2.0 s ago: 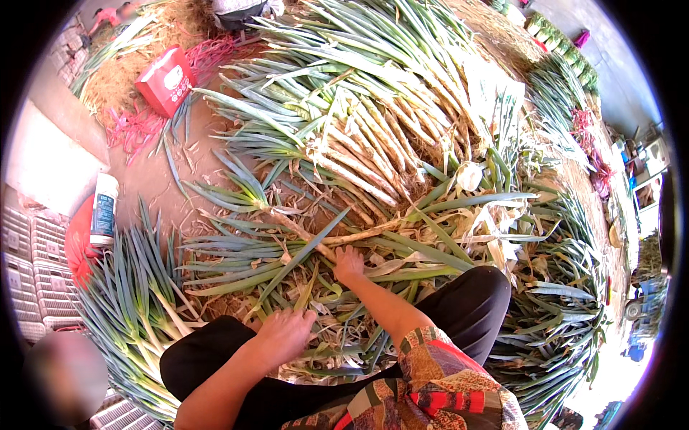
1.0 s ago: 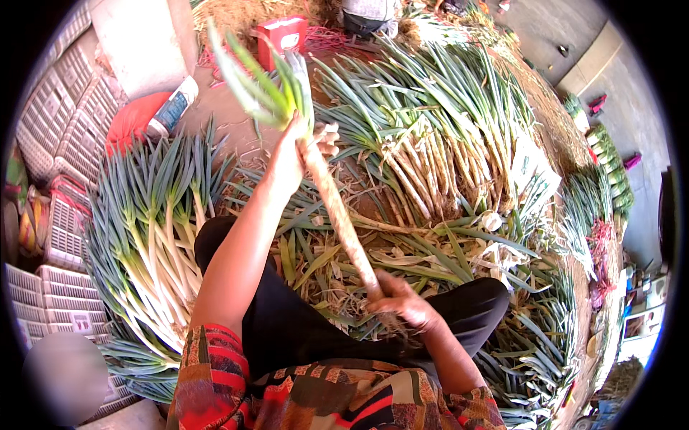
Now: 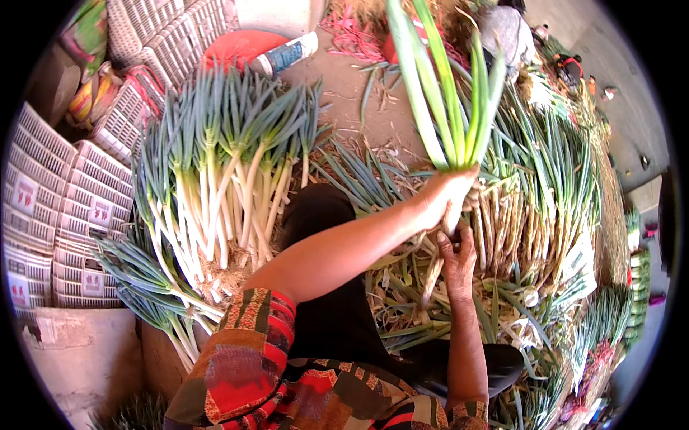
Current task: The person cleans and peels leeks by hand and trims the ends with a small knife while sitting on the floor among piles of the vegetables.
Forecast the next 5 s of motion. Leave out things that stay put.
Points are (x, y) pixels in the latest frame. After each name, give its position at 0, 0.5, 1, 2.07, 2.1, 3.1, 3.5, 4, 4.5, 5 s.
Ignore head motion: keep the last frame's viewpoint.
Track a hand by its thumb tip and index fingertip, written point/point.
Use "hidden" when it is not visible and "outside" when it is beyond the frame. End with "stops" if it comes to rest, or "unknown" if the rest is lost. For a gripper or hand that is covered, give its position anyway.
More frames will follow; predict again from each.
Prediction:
long leek with green leaves: (456, 199) (455, 200) (444, 203) (427, 195) (427, 195) (422, 177) (420, 163) (411, 157) (399, 137) (387, 147)
left hand: (476, 169)/(477, 178) (476, 165)/(479, 169) (462, 149)/(469, 156) (453, 149)/(455, 158) (450, 149)/(452, 157) (425, 119)/(433, 128) (439, 119)/(435, 137) (425, 105)/(425, 121) (399, 83)/(400, 97) (383, 92)/(378, 108)
right hand: (443, 237)/(450, 230) (471, 207)/(456, 197) (434, 241)/(426, 241) (419, 225)/(421, 232) (415, 227)/(419, 235) (405, 251)/(407, 245) (399, 263)/(409, 259) (412, 290)/(414, 290) (444, 268)/(438, 276) (466, 280)/(449, 275)

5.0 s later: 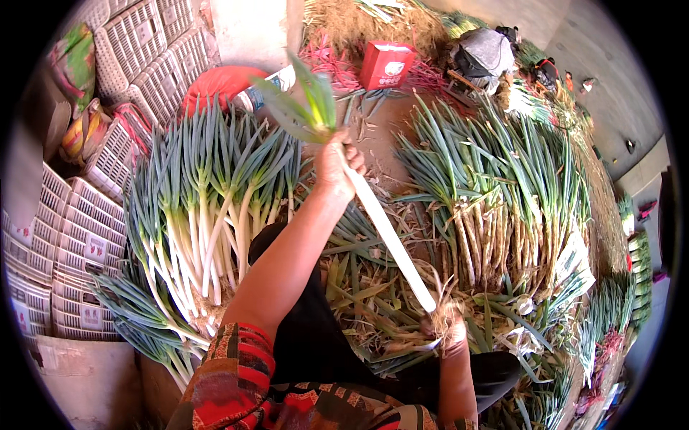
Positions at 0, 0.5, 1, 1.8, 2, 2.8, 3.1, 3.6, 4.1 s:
long leek with green leaves: (355, 181) (359, 180) (375, 185) (382, 190) (383, 192) (390, 188) (411, 198) (403, 205) (409, 225)
left hand: (347, 127)/(344, 144) (350, 125)/(346, 139) (359, 120)/(378, 138) (368, 146)/(375, 159) (367, 146)/(375, 160) (390, 142)/(393, 154) (421, 159)/(418, 163) (414, 158)/(411, 156) (432, 176)/(431, 181)
right hand: (448, 298)/(431, 296) (442, 291)/(452, 289) (409, 297)/(391, 299) (402, 231)/(408, 229) (399, 235)/(402, 235) (402, 246)/(404, 243) (415, 254)/(400, 256) (418, 256)/(394, 262) (433, 198)/(425, 202)

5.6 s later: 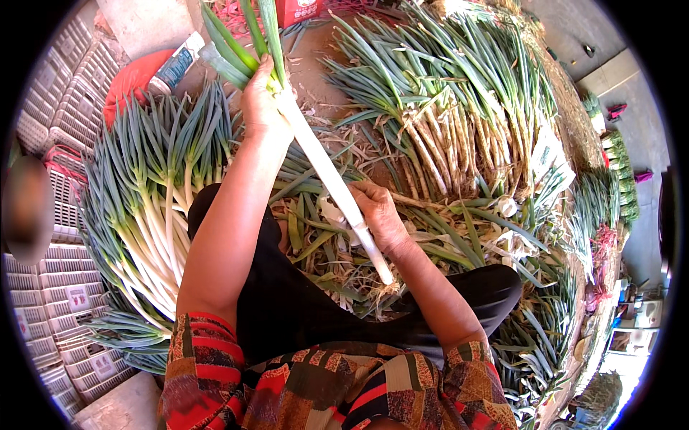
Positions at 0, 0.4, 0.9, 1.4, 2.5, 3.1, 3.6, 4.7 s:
long leek with green leaves: (304, 134) (304, 135) (298, 134) (296, 136) (263, 113) (262, 126) (251, 113) (456, 156)
left hand: (267, 56)/(275, 63) (275, 57)/(282, 63) (264, 52)/(272, 59) (263, 49)/(267, 54) (216, 50)/(229, 56) (205, 51)/(220, 60) (169, 56)/(188, 60) (418, 201)/(411, 186)
right hand: (350, 184)/(338, 195) (345, 191)/(340, 189) (345, 220)/(342, 204) (375, 280)/(375, 279) (386, 288)/(386, 283) (373, 237)/(362, 243) (401, 252)/(402, 251) (471, 131)/(467, 133)

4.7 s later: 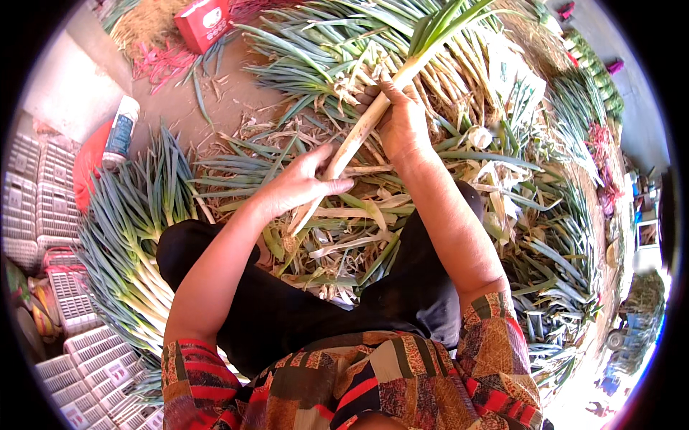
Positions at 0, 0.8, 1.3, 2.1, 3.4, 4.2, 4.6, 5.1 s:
long leek with green leaves: (377, 111) (409, 122) (420, 138) (417, 156) (409, 162) (409, 170) (397, 177) (396, 174)
left hand: (351, 175)/(343, 161) (356, 177)/(372, 188) (391, 194)/(386, 198) (409, 202)/(412, 189) (403, 148)/(404, 155) (400, 159)/(404, 160) (386, 171)/(391, 166) (398, 148)/(391, 150)
right hand: (383, 76)/(383, 80) (430, 84)/(417, 84) (434, 94)/(422, 96) (445, 100)/(423, 90) (428, 112)/(417, 113) (423, 117)/(413, 118) (416, 121)/(408, 122) (411, 118)/(399, 118)

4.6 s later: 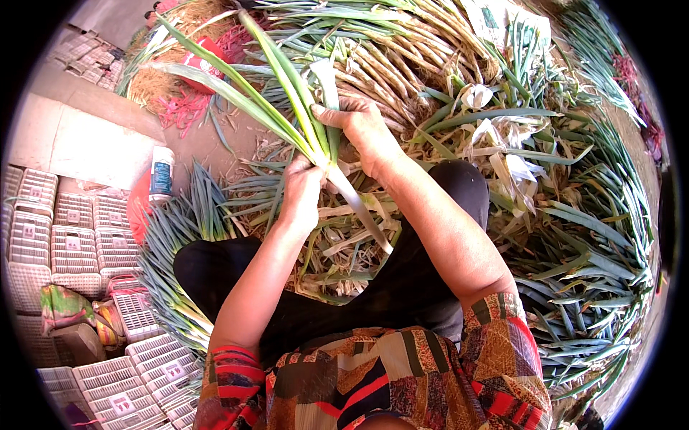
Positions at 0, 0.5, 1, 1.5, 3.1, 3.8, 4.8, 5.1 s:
long leek with green leaves: (331, 169) (329, 166) (317, 162) (307, 161) (271, 169) (281, 174) (285, 176) (288, 175)
left hand: (326, 165)/(333, 158) (321, 141)/(326, 144) (309, 137)/(315, 140) (286, 135)/(291, 136) (245, 150)/(245, 149) (267, 152)/(264, 152) stops
right hand: (317, 111)/(316, 115) (317, 110)/(314, 114) (313, 117)/(315, 117) (326, 108)/(322, 120) (322, 137)/(323, 136) (294, 175)/(296, 164) (303, 195)/(313, 180) (296, 192)/(310, 180)

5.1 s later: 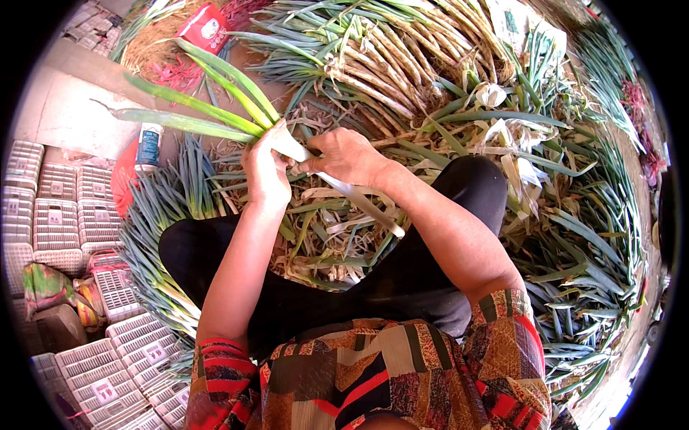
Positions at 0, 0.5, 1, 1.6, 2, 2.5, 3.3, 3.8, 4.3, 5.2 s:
left hand: (278, 124)/(276, 122) (287, 130)/(286, 127) (268, 131)/(274, 132) (285, 147)/(290, 139) (288, 152)/(292, 140) (287, 151)/(293, 140) (288, 154)/(295, 142) (290, 156)/(292, 148) (294, 155)/(294, 153) (294, 160)/(296, 162)
right hand: (304, 170)/(319, 158) (304, 171)/(321, 160) (304, 178)/(317, 168) (302, 179)/(314, 165) (301, 179)/(316, 167) (301, 177)/(316, 165) (297, 184)/(318, 165) (306, 168)/(318, 162) stops

